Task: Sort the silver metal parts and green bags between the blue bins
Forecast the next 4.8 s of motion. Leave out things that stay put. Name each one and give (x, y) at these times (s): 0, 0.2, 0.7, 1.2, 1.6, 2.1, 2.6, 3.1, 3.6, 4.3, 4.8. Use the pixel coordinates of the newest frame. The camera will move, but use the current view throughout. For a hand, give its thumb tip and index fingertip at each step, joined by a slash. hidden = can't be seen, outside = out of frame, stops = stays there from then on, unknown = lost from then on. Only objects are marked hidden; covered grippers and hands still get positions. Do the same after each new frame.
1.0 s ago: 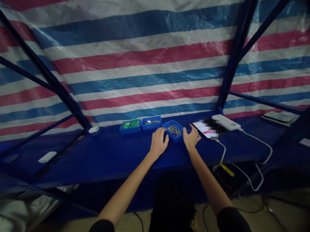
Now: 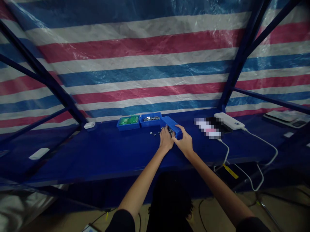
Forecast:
blue plastic bin: (171, 126) (169, 127) (171, 125) (174, 118) (174, 114) (172, 115) stops
left hand: (173, 132)/(168, 125) (173, 134)/(168, 127) (167, 134)/(159, 128) (172, 137)/(163, 128) (178, 137)/(175, 128) (187, 146)/(182, 130) (169, 131)/(162, 127) (171, 132)/(166, 126) (170, 129)/(167, 124) (160, 123)/(158, 119) (161, 128)/(160, 126)
right hand: (175, 136)/(176, 126) (172, 138)/(172, 127) (175, 135)/(176, 125) (176, 123)/(180, 114) (178, 116)/(186, 114) (182, 113)/(183, 112) (184, 113)/(183, 113) (175, 141)/(177, 136) (175, 125)/(176, 121) (175, 121)/(176, 116) (177, 121)/(177, 115)

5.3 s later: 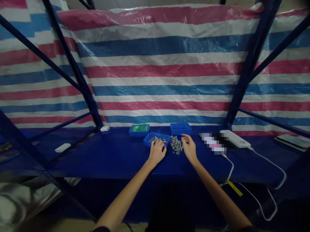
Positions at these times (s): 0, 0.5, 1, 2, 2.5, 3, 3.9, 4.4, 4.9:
blue plastic bin: (156, 140) (163, 144) (169, 143) (176, 140) (171, 144) (170, 142) (168, 138) stops
pile of silver metal sleeves: (157, 139) (162, 141) (168, 142) (176, 138) (170, 143) hidden hidden (163, 141) (163, 143)
left hand: (166, 146)/(167, 147) (166, 148)/(168, 150) (167, 161)/(160, 149) (165, 150)/(159, 143) (163, 143)/(159, 135) (165, 137)/(161, 134) (165, 139)/(163, 135) (163, 139)/(162, 136) (159, 138)/(158, 135)
right hand: (183, 138)/(182, 135) (170, 142)/(174, 139) (173, 141)/(179, 140) (182, 140)/(187, 137) (172, 148)/(180, 142) unknown

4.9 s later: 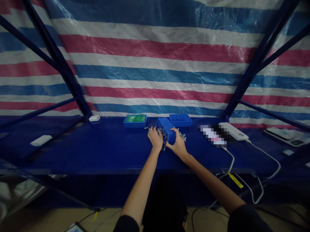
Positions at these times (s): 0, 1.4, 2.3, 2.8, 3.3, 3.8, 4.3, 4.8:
blue plastic bin: (167, 129) (168, 127) (175, 125) (163, 113) (161, 118) stops
pile of small silver screws: (183, 137) (183, 137) (183, 137) (183, 137) (183, 137) (183, 137) (179, 130) (178, 136)
left hand: (158, 130)/(156, 127) (163, 132)/(161, 128) (166, 135)/(173, 130) (160, 122)/(165, 118) (161, 123)/(163, 121) (158, 123)/(160, 122) (188, 145)/(188, 135) (157, 124)/(155, 120)
right hand: (168, 142)/(171, 130) (169, 139)/(171, 130) (180, 131)/(189, 123) (185, 125)/(184, 120) (186, 122)/(184, 120) (185, 122)/(183, 120) (188, 124)/(184, 120) (188, 124)/(185, 122)

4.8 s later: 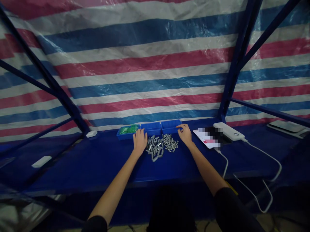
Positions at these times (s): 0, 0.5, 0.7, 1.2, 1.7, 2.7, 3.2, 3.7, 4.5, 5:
blue plastic bin: (127, 133) (127, 133) (126, 134) (127, 151) (129, 154) (136, 132) (126, 140) (124, 131) stops
pile of small green bags: (128, 130) (127, 130) (127, 131) (124, 147) (127, 151) (132, 150) (134, 153) stops
left hand: (147, 134)/(146, 130) (137, 136)/(136, 132) (136, 139)/(133, 136) (125, 155)/(125, 155) (121, 159)/(117, 147) (130, 158)/(129, 148) (129, 152)/(134, 145) (128, 133)/(130, 132) (129, 134)/(132, 127) (131, 131)/(134, 128)
right hand: (180, 130)/(176, 128) (181, 133)/(178, 131) (183, 135)/(178, 134) (142, 149)/(138, 154) (135, 148)/(138, 146) (137, 140)/(138, 128) (139, 133)/(139, 129) (170, 133)/(166, 129) (166, 133)/(164, 127) (173, 129)/(174, 126)

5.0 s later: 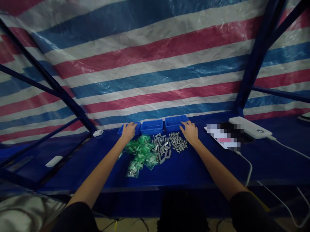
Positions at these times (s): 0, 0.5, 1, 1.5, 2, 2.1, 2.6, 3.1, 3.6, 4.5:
left hand: (135, 129)/(139, 125) (166, 131)/(165, 130) (158, 131)/(158, 127) (150, 128)/(149, 126) (139, 129)/(139, 133) (140, 129)/(139, 130) (164, 134)/(164, 134) (149, 128)/(149, 124) (175, 132)/(177, 130) (173, 128)/(173, 127)
right hand: (181, 126)/(181, 122) (183, 125)/(184, 122) (183, 126)/(183, 123) (181, 127)/(180, 124) (183, 126)/(182, 124) (182, 125)/(182, 122) (180, 129)/(180, 129) (175, 139)/(175, 133) (177, 136)/(175, 135) (175, 127)/(173, 127)

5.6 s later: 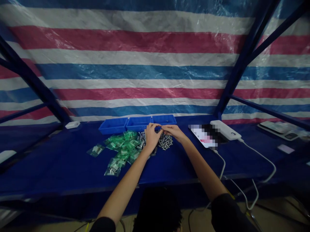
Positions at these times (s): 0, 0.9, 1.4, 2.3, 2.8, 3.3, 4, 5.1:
left hand: (163, 129)/(161, 126) (169, 137)/(168, 136) (163, 132)/(163, 131) (163, 127)/(162, 125) (175, 159)/(174, 152) (172, 145)/(172, 143) (160, 128)/(161, 125) (169, 149)/(168, 148)
right hand: (162, 127)/(161, 127) (166, 130)/(167, 128) (168, 133)/(166, 132) (164, 125)/(163, 126) (168, 121)/(166, 117) (169, 121)/(166, 120) (162, 128)/(161, 128) (169, 120)/(167, 120)

